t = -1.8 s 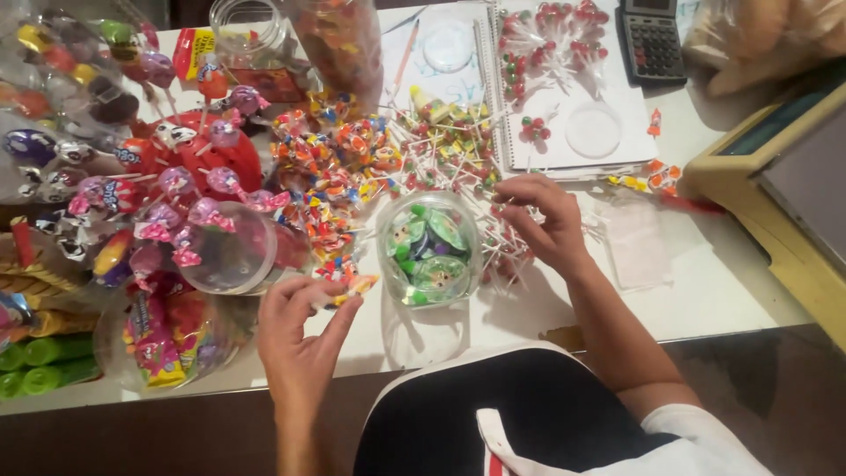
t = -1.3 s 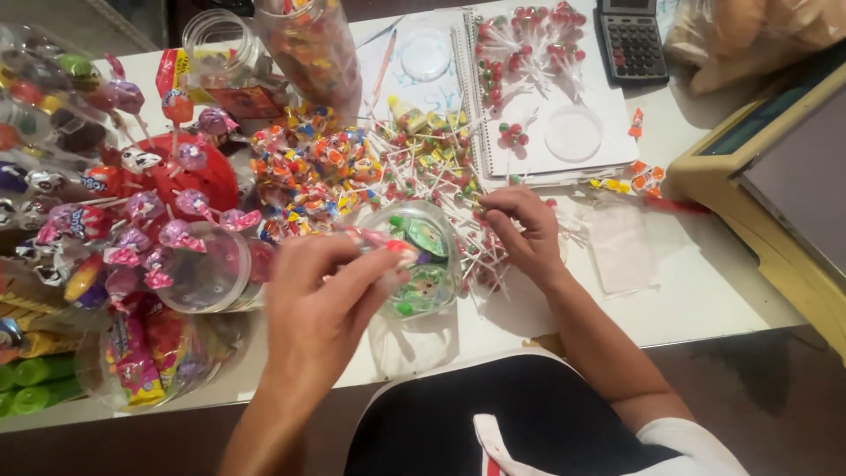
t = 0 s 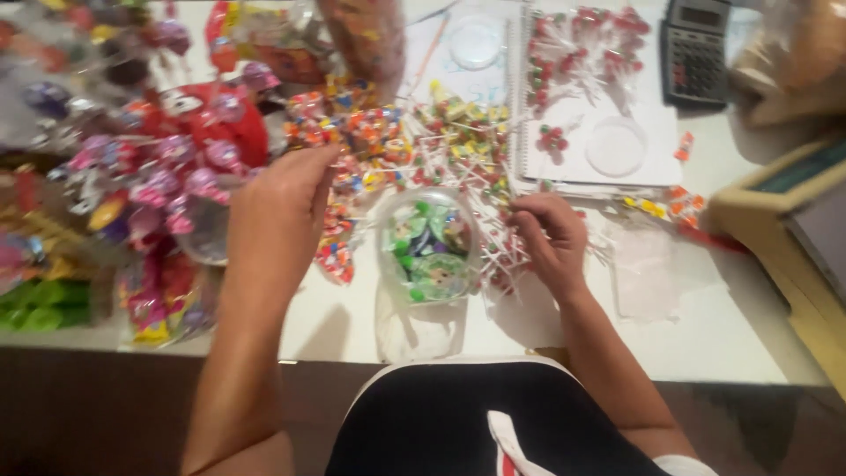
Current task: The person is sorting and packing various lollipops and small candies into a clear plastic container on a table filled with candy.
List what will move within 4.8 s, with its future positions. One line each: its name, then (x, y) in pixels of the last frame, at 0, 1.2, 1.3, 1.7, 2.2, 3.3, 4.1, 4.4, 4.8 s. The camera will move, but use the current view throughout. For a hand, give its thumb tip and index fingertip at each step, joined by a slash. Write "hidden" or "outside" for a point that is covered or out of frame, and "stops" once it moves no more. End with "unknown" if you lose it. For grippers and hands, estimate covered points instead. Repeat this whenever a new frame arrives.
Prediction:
orange and blue wrapped candy: (336, 262) (331, 268) (356, 247) (445, 248) (448, 258) (449, 281) stops
left hand: (331, 181)/(351, 163) (305, 251)/(305, 249) (329, 241)/(323, 235) (436, 246)/(432, 248) (436, 259)/(442, 255) (430, 285)/(423, 272) (424, 268)/(420, 268) (446, 262)/(445, 258) (446, 257)/(446, 248)
right hand: (522, 211)/(513, 202) (516, 213)/(508, 209) (515, 212)/(508, 207) (520, 214)/(512, 207) (519, 214)/(512, 206) (518, 213)/(509, 207) (519, 212)/(512, 205) (522, 212)/(513, 205) (491, 258)/(498, 209)

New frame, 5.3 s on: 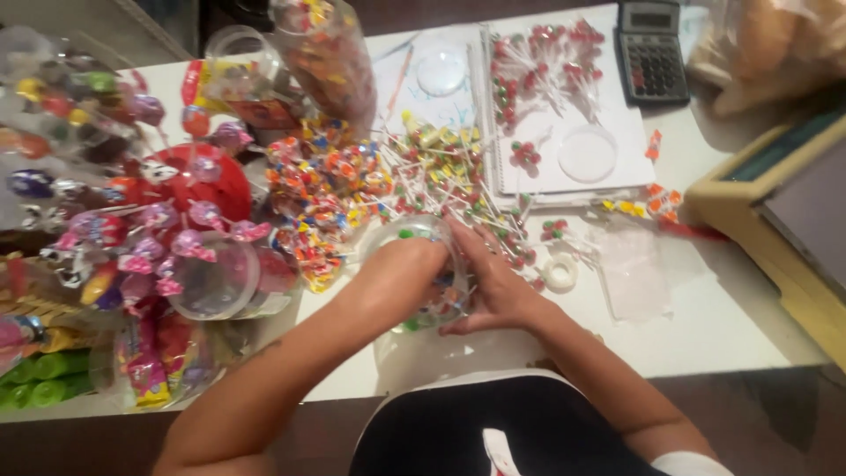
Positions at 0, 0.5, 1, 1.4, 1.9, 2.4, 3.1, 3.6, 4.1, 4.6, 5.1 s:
clear plastic candy container: (419, 275) (411, 240) stops
orange and white wrapped candy: hidden hidden hidden hidden hidden (346, 147) (387, 216) (371, 252) (379, 267) (363, 269) (363, 269)
left hand: (437, 292)/(434, 269) (435, 244)/(443, 233) (316, 166)/(324, 144) (326, 169)/(328, 150) (335, 176)/(330, 166) (334, 154)/(344, 132) (340, 162)/(331, 142) (345, 168)/(331, 156) (343, 171)/(331, 157) (317, 153)/(316, 148) (331, 156)/(327, 141)
right hand: (445, 336)/(456, 226) (439, 306)/(464, 274) (353, 406)/(340, 399) (346, 425)/(342, 416) (408, 141)/(399, 114) (355, 160)/(330, 114) (402, 225)/(398, 209) (385, 258)/(399, 248) (398, 260)/(417, 259) (388, 248)/(380, 240) (398, 184)/(393, 162)

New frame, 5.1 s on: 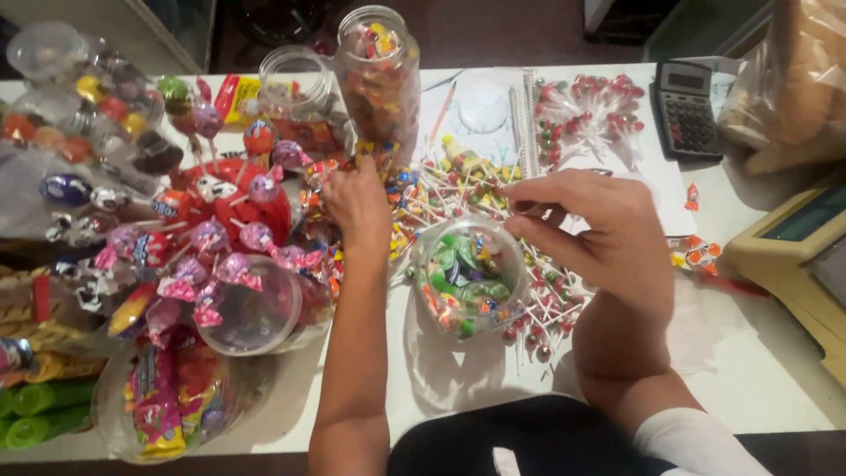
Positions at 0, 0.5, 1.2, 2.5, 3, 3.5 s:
blue and yellow wrapped candy: hidden (442, 154) (488, 261) (472, 250) (474, 251) hidden
red-orange wrapped candy: hidden hidden hidden hidden (332, 167) (476, 215)
left hand: (373, 183)/(370, 168) (427, 172)/(424, 161) (468, 243)/(449, 217) (359, 175)/(355, 167) (336, 194)/(345, 180) (444, 202)/(465, 178)
right hand: (509, 224)/(508, 200) (464, 214)/(464, 162) (502, 284)/(504, 281) (485, 265)/(468, 245) (489, 259)/(482, 229) (465, 245)/(465, 185)

